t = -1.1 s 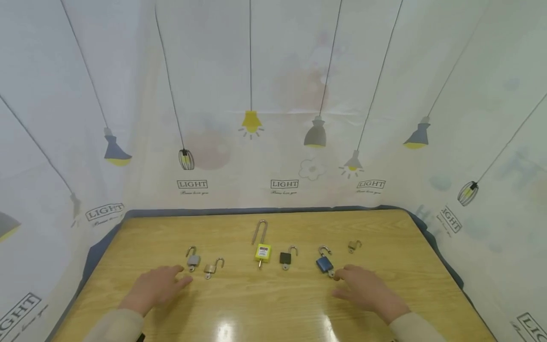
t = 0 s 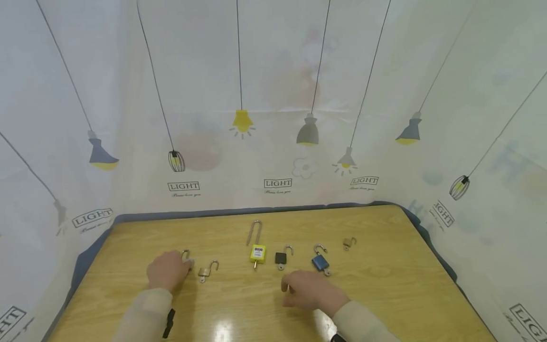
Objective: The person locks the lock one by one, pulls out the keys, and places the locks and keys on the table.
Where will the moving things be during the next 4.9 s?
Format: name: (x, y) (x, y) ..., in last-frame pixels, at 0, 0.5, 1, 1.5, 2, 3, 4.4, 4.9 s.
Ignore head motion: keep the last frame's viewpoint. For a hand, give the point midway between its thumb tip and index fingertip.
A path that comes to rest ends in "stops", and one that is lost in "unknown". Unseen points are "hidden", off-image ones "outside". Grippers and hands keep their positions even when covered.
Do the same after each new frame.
silver padlock: (187, 259) (188, 259) (189, 260) (190, 260) (193, 261) (245, 270) (271, 285) (272, 285)
small silver key: hidden hidden hidden hidden (189, 272) hidden (267, 298) (270, 298)
left hand: (191, 264) (192, 264) (191, 263) (194, 265) (196, 257) (247, 267) (271, 283) (273, 282)
right hand: (283, 292) (285, 291) (282, 293) (282, 295) (283, 297) (285, 288) (274, 265) (272, 263)

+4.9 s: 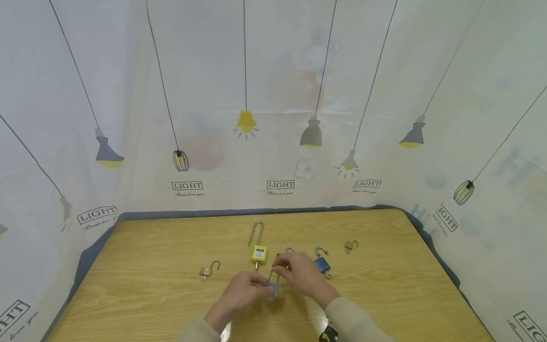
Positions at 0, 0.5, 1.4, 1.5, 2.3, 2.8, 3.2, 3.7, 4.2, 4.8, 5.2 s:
silver padlock: (273, 286) (275, 285) (269, 278) (269, 277) (271, 275) (271, 276) (269, 274) (269, 274) (268, 273) (266, 270) (257, 271)
small silver key: (271, 298) (275, 296) (271, 290) (270, 290) (272, 289) (271, 288) (270, 285) (270, 284) (269, 284) (268, 288) (267, 294)
left hand: (274, 282) (275, 281) (271, 275) (271, 274) (272, 270) (271, 271) (271, 270) (269, 270) (269, 269) (267, 267) (258, 267)
right hand: (273, 264) (272, 263) (280, 266) (279, 272) (270, 283) (269, 282) (270, 281) (271, 279) (270, 280) (270, 287) (269, 293)

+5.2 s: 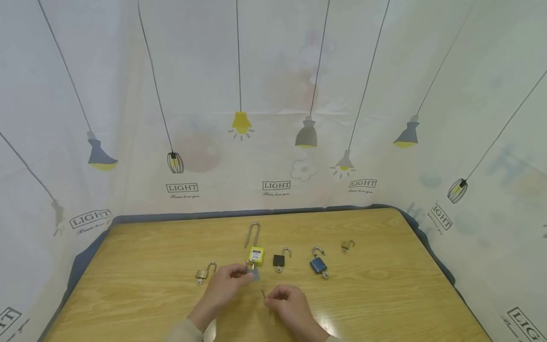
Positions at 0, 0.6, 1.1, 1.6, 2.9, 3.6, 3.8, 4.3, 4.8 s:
silver padlock: (254, 273) (216, 283) (183, 290) (180, 297) stops
small silver key: (264, 295) (260, 293) (252, 298) (248, 302) (196, 318) (180, 314) (177, 317) stops
left hand: (255, 268) (218, 278) (188, 286) (183, 290) (183, 290) (175, 284) (175, 284) (173, 283) (179, 277)
right hand: (266, 294) (262, 293) (254, 296) (250, 302) (202, 318) (186, 314) (184, 315) (183, 314) (206, 303)

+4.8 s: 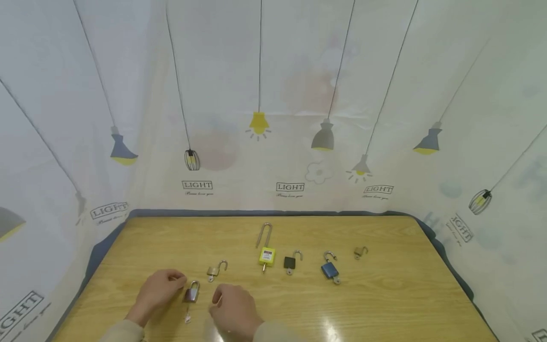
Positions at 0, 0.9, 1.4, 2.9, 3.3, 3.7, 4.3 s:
brass padlock: (214, 271) (214, 271) (216, 272) (217, 273) (220, 270) (239, 275) (271, 284)
small silver key of brass padlock: (210, 279) hidden hidden (214, 282) (224, 283) (236, 284) (267, 293)
left hand: (191, 273) (216, 264) (216, 271) (221, 272) (223, 270) (244, 271) (274, 279)
right hand: (216, 301) (292, 285) (303, 283) (303, 282) (302, 283) (300, 281) (291, 266)

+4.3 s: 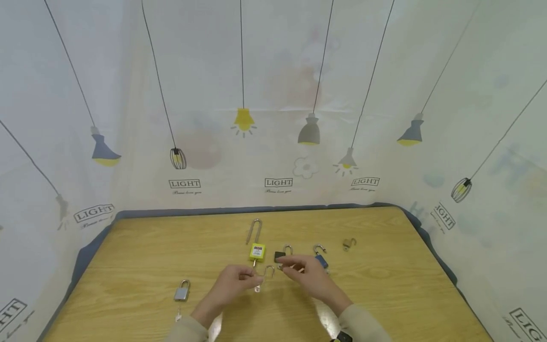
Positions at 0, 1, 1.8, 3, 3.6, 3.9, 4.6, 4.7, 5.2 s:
small silver key of brass padlock: (257, 289) (268, 290) (268, 291) (268, 292) (266, 293) stops
right hand: (280, 261) (271, 264) (269, 262) (271, 266) stops

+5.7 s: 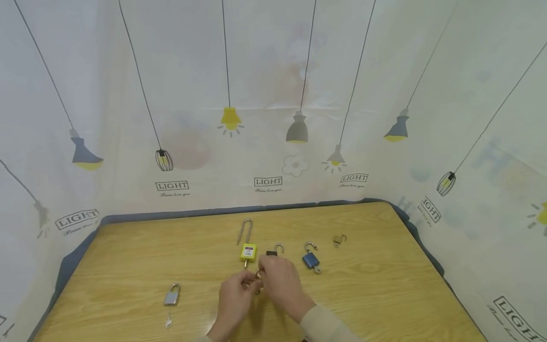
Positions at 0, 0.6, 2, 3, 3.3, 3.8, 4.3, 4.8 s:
right hand: (262, 266) (262, 267) (263, 268) (260, 265) (263, 259) (263, 279) (255, 285) (254, 283)

